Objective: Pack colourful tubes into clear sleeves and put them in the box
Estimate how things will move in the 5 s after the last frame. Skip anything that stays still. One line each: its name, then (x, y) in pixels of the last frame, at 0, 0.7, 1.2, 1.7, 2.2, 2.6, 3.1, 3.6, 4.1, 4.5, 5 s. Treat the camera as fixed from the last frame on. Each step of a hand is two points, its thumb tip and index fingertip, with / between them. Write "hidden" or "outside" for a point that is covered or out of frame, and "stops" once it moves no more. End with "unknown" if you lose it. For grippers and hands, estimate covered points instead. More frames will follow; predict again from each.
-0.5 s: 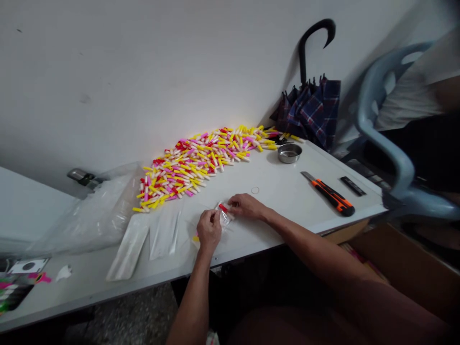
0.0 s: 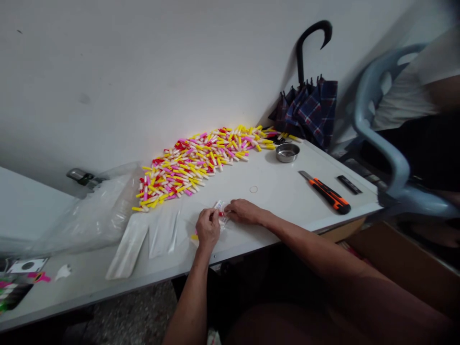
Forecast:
red and white tube: (223, 214) (221, 215) hidden hidden hidden hidden hidden hidden (211, 218) stops
left hand: (217, 210)/(218, 214) (216, 210)/(217, 214) (220, 211)/(219, 216) (216, 211)/(216, 216) (215, 211)/(216, 214) (213, 211)/(215, 214) (213, 212)/(214, 216) (212, 210)/(213, 213) (208, 225)/(198, 216) (214, 226)/(197, 212) (214, 228)/(207, 214)
right hand: (228, 215)/(225, 217) (231, 215)/(223, 212) (230, 217)/(221, 210) (229, 215)/(221, 207) (228, 218)/(218, 211) (228, 219)/(215, 211) (225, 217)/(218, 208) (224, 218)/(224, 220) (224, 219)/(227, 220) (222, 219)/(224, 222) (224, 221)/(215, 215)

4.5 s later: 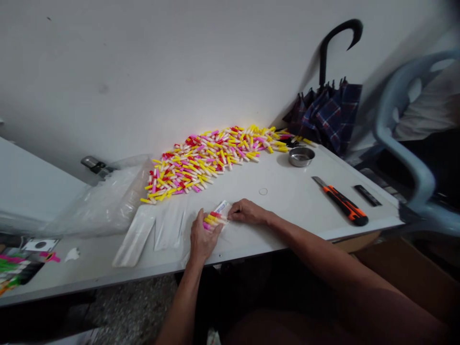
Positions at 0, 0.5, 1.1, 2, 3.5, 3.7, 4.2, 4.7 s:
left hand: (220, 224)/(204, 209) (220, 227)/(214, 212) (221, 228)/(215, 213) (225, 214)/(226, 213) (223, 212)/(223, 217) stops
right hand: (230, 219)/(231, 222) (232, 220)/(222, 214) (229, 224)/(227, 223) (232, 220)/(231, 217) (234, 223)/(231, 224) (233, 221)/(232, 222) (232, 222)/(224, 210) (231, 224)/(220, 205)

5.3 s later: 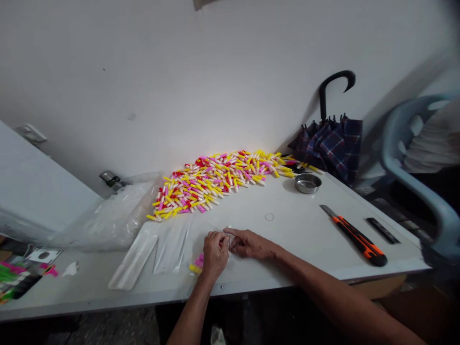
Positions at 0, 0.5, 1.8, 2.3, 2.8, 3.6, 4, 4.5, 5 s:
yellow and white tube: hidden hidden (241, 231) (230, 240) hidden hidden hidden hidden (228, 243)
right hand: (234, 254)/(222, 232) (232, 202)/(231, 201) (250, 230)/(251, 231) (236, 243)/(235, 245) (238, 243)/(238, 249) (235, 254)/(233, 254) (232, 250)/(231, 252) (235, 230)/(238, 229) (237, 230)/(240, 237)

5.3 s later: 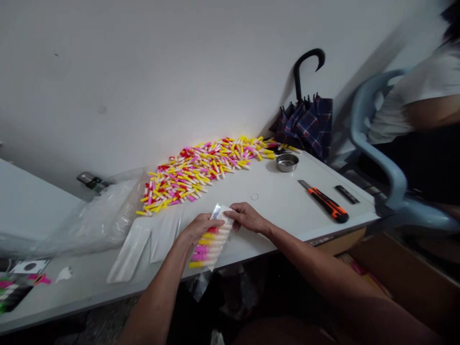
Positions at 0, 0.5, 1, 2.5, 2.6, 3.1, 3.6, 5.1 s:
clear plastic sleeve of tubes: (208, 247) (216, 254) (221, 242) (318, 266) (350, 265) (403, 292) (445, 291) (329, 274)
white printed card: (219, 219) (228, 206) (263, 198) stops
red and white tube: (218, 231) (222, 234) (219, 229) hidden hidden hidden hidden (335, 258)
yellow and white tube: (221, 226) (223, 228) (218, 224) hidden hidden hidden hidden (340, 249)
left hand: (224, 223)/(224, 224) (227, 227)/(222, 232) (221, 215)/(222, 220) (322, 228)/(322, 236) (334, 233)/(331, 235) (288, 231)/(285, 231) (286, 233)/(282, 232) (339, 271)/(335, 260)
right hand: (223, 213)/(228, 220) (237, 184)/(243, 192) (254, 199)/(255, 201) (345, 236)/(342, 254) (392, 239)/(382, 257) outside/(457, 303) outside (373, 250)/(368, 263)

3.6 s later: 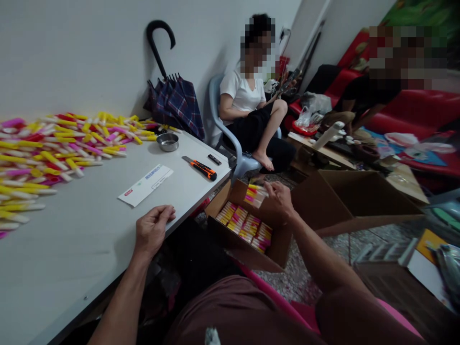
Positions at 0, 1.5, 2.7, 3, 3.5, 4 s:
clear plastic sleeve of tubes: (255, 196) (202, 220) (191, 232) (177, 240) (138, 261) (145, 242)
red and white tube: hidden (203, 206) (192, 216) (178, 220) hidden hidden
yellow and white tube: hidden (205, 197) (192, 209) (178, 213) (157, 216) (134, 219)
left hand: (172, 207)/(172, 208) (205, 213)/(206, 207) (182, 207)/(190, 203) (168, 209)/(173, 208) (126, 229)/(130, 223) (130, 223)/(131, 213)
right hand: (263, 186)/(263, 194) (218, 187)/(220, 197) unknown

